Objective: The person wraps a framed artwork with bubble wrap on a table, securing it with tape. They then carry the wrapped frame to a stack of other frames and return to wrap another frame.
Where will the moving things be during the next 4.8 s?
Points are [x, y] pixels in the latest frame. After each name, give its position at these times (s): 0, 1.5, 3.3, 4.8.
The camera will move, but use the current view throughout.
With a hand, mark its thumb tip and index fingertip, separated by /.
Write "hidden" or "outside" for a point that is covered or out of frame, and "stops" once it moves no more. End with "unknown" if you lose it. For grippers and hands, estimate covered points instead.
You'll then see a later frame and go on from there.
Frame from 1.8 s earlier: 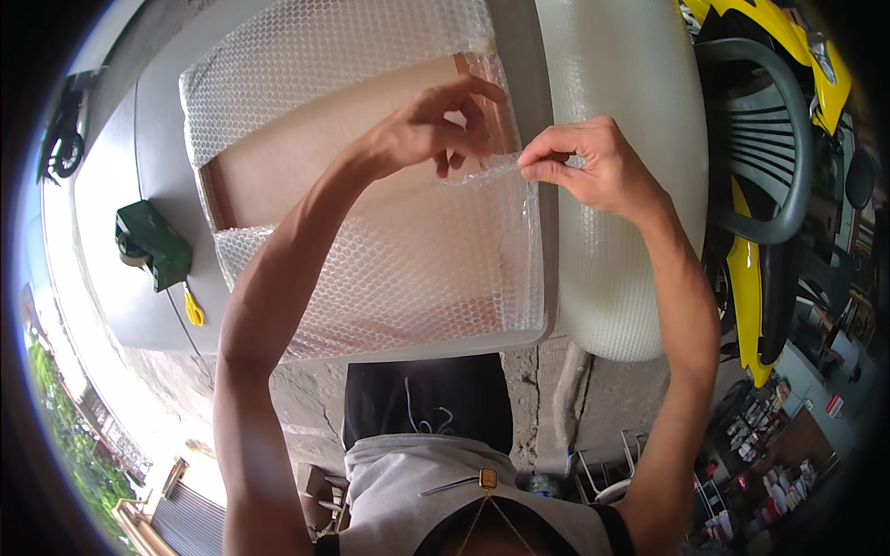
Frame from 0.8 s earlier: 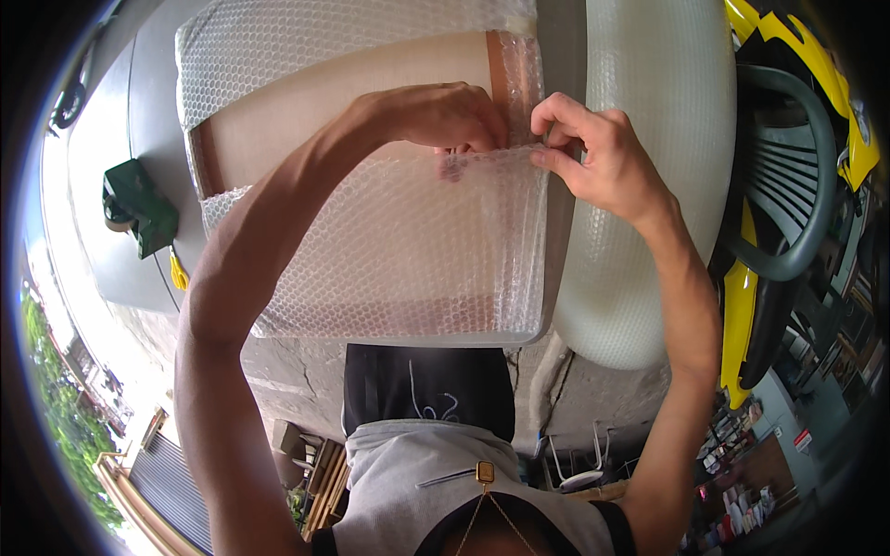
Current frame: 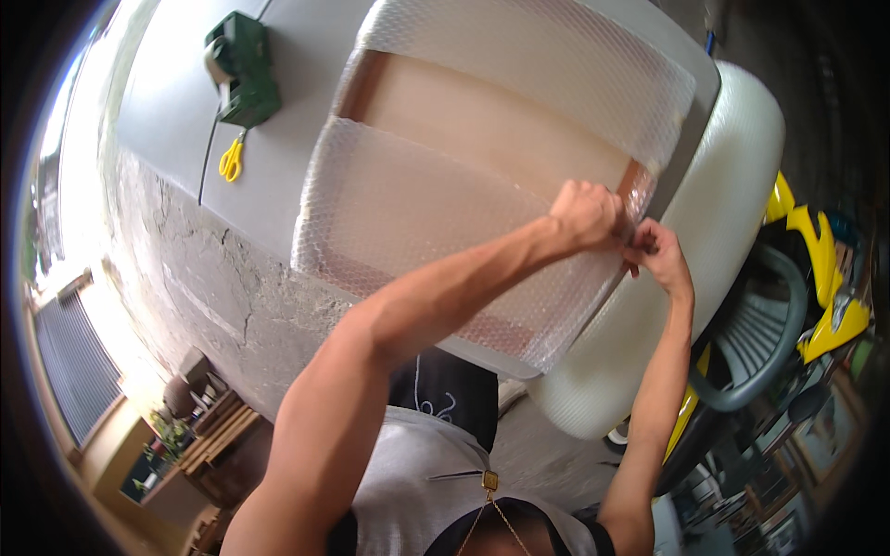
bubble-wrapped picture frame: [487, 153] [497, 153] [489, 149] [484, 182]
left hand: [622, 254]/[601, 228] [616, 234]/[611, 217] [353, 210]/[332, 188] [292, 251]/[284, 255]
right hand: [619, 252]/[634, 247] [645, 212]/[641, 201] [610, 242]/[605, 243] [241, 157]/[249, 152]

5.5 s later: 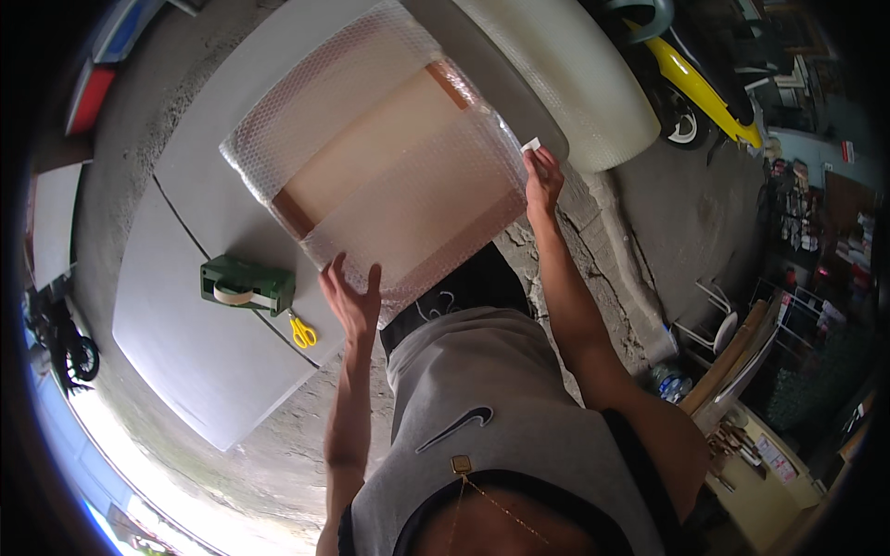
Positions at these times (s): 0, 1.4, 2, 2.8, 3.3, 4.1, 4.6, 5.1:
bubble-wrapped picture frame: [382, 164] [385, 190] [378, 183] [392, 177] [392, 185] stops
large bubble wrap roll: [577, 69] [577, 69] [577, 69] [577, 69] [577, 69] [593, 23] [689, 14] [719, 31]
strip of masking tape: [531, 146] [503, 218] hidden hidden hidden hidden hidden hidden
left hand: [378, 267]/[345, 254] [511, 217]/[514, 196] [409, 236]/[373, 228] [482, 234]/[468, 217] [474, 114]/[464, 123] [482, 53]/[471, 68] outside unknown
right hand: [521, 149]/[525, 146] [508, 213]/[499, 220] [516, 206]/[501, 214] [570, 192]/[563, 198] [641, 228]/[635, 233] [639, 151]/[634, 150] [659, 105]/[660, 106] [640, 107]/[627, 115]

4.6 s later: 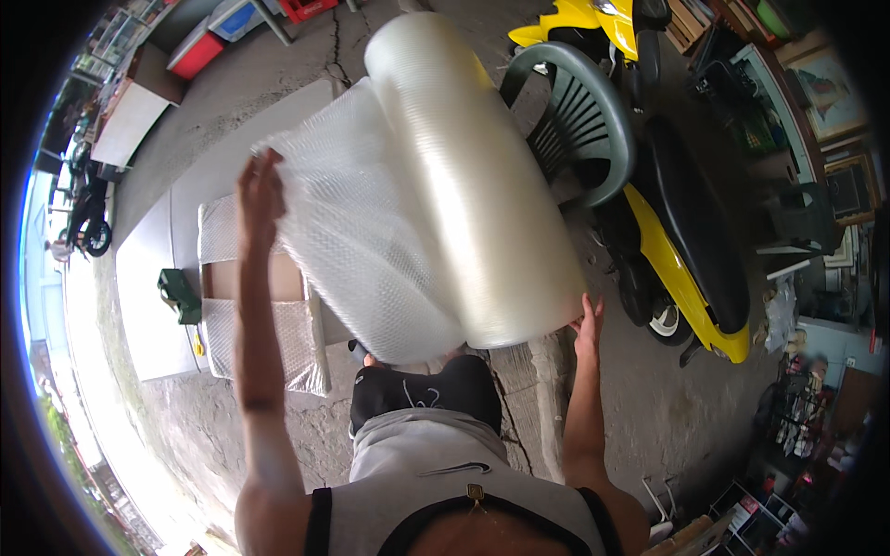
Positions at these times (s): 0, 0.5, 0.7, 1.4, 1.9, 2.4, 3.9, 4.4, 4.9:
large bubble wrap roll: [476, 181] [443, 197] [432, 204] [392, 198] [296, 243] [317, 253] [201, 242] [200, 245] [442, 230]
green tape dispenser: [179, 296] [179, 296] [179, 296] [179, 296] [179, 296] [183, 274] [138, 283] stops
yellow-handled scissors: [199, 346] [199, 346] [199, 346] [199, 346] [199, 346] [205, 337] [152, 320] stops
right hand: [584, 295]/[601, 295] [564, 292]/[560, 296] [564, 307]/[541, 301] [415, 374]/[420, 369] [336, 398]/[340, 394] [305, 389]/[306, 383] [248, 452]/[253, 437] [241, 449]/[245, 437] [292, 419]/[292, 407]

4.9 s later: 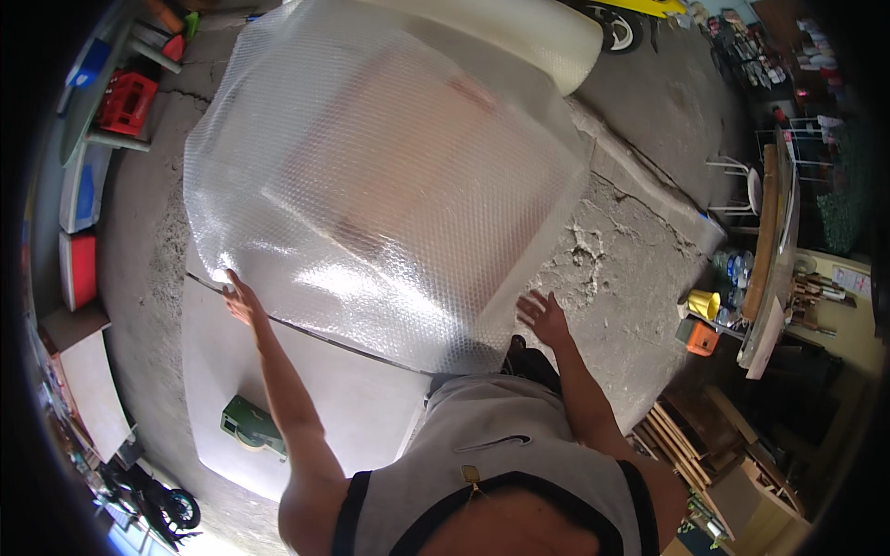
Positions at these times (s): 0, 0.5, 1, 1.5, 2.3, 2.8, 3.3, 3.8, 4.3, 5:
bubble-wrapped picture frame: [414, 174] [419, 174] [472, 200] [683, 355] [623, 415] [611, 338] [632, 247] [611, 203] [578, 200] [587, 185]
large bubble wrap roll: [501, 25] [461, 18] [457, 10] [454, 21] [457, 12] [457, 12] [457, 12] [457, 12] outside outside
left hand: [234, 268]/[222, 285] [261, 285]/[229, 278] [247, 287]/[224, 277] [223, 289]/[218, 283] unknown
right hand: [543, 293]/[525, 294] [518, 247]/[507, 244] [553, 266]/[546, 252] [719, 398]/[723, 365] [609, 421]/[615, 410] [585, 388]/[590, 383] [622, 299]/[625, 293] [657, 257]/[658, 243] [648, 273]/[651, 255] [641, 263]/[645, 246]

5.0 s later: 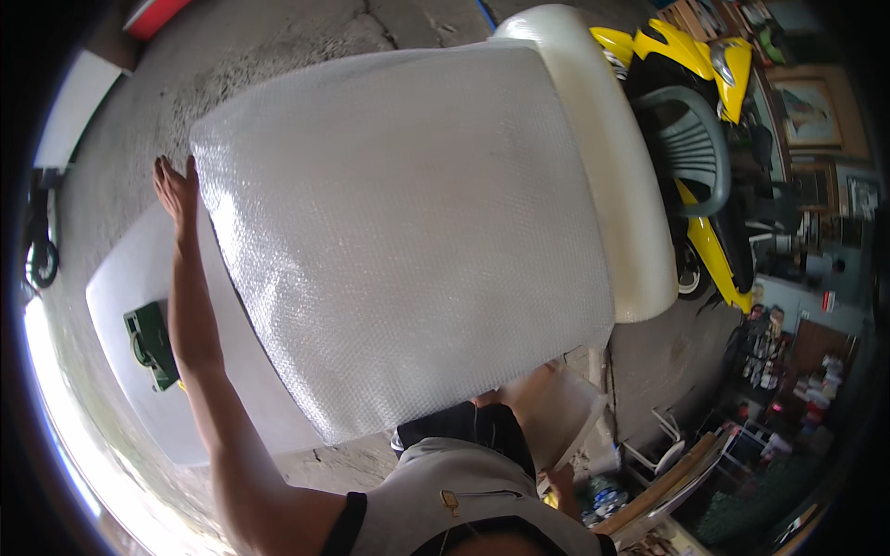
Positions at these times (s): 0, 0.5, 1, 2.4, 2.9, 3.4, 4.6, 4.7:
bubble-wrapped picture frame: [556, 414] [541, 412] [563, 428] [759, 407] [776, 363] [787, 330] [801, 315] [799, 316]
left hand: [193, 158]/[169, 153] [273, 231]/[242, 219] [619, 299]/[623, 280] [749, 358]/[739, 360] [793, 339]/[790, 334] [797, 302]/[795, 300] [811, 298]/[805, 286] [811, 301]/[804, 290]
right hand: [539, 473]/[553, 462] [530, 460]/[540, 454] [543, 458]/[543, 455] [766, 443]/[765, 450] [751, 410]/[743, 407] [771, 381]/[766, 375] [786, 364]/[785, 352] [784, 365]/[783, 354]

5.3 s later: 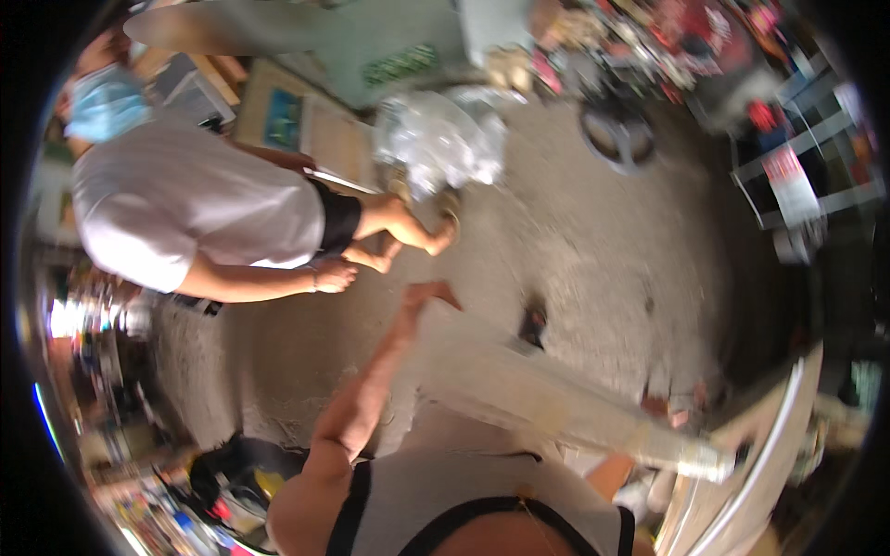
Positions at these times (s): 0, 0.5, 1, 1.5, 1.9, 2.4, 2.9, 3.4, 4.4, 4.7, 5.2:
bubble-wrapped picture frame: [542, 396] [502, 176] [456, 43] outside outside outside outside outside outside outside outside
left hand: [451, 322]/[452, 312] [355, 187]/[364, 191] [310, 96]/[308, 110] [297, 20]/[289, 40] [277, 8]/[273, 22] outside outside outside outside outside outside
right hand: [685, 387]/[659, 395] [640, 134]/[626, 148] [506, 9]/[508, 19] outside outside outside outside outside outside outside outside

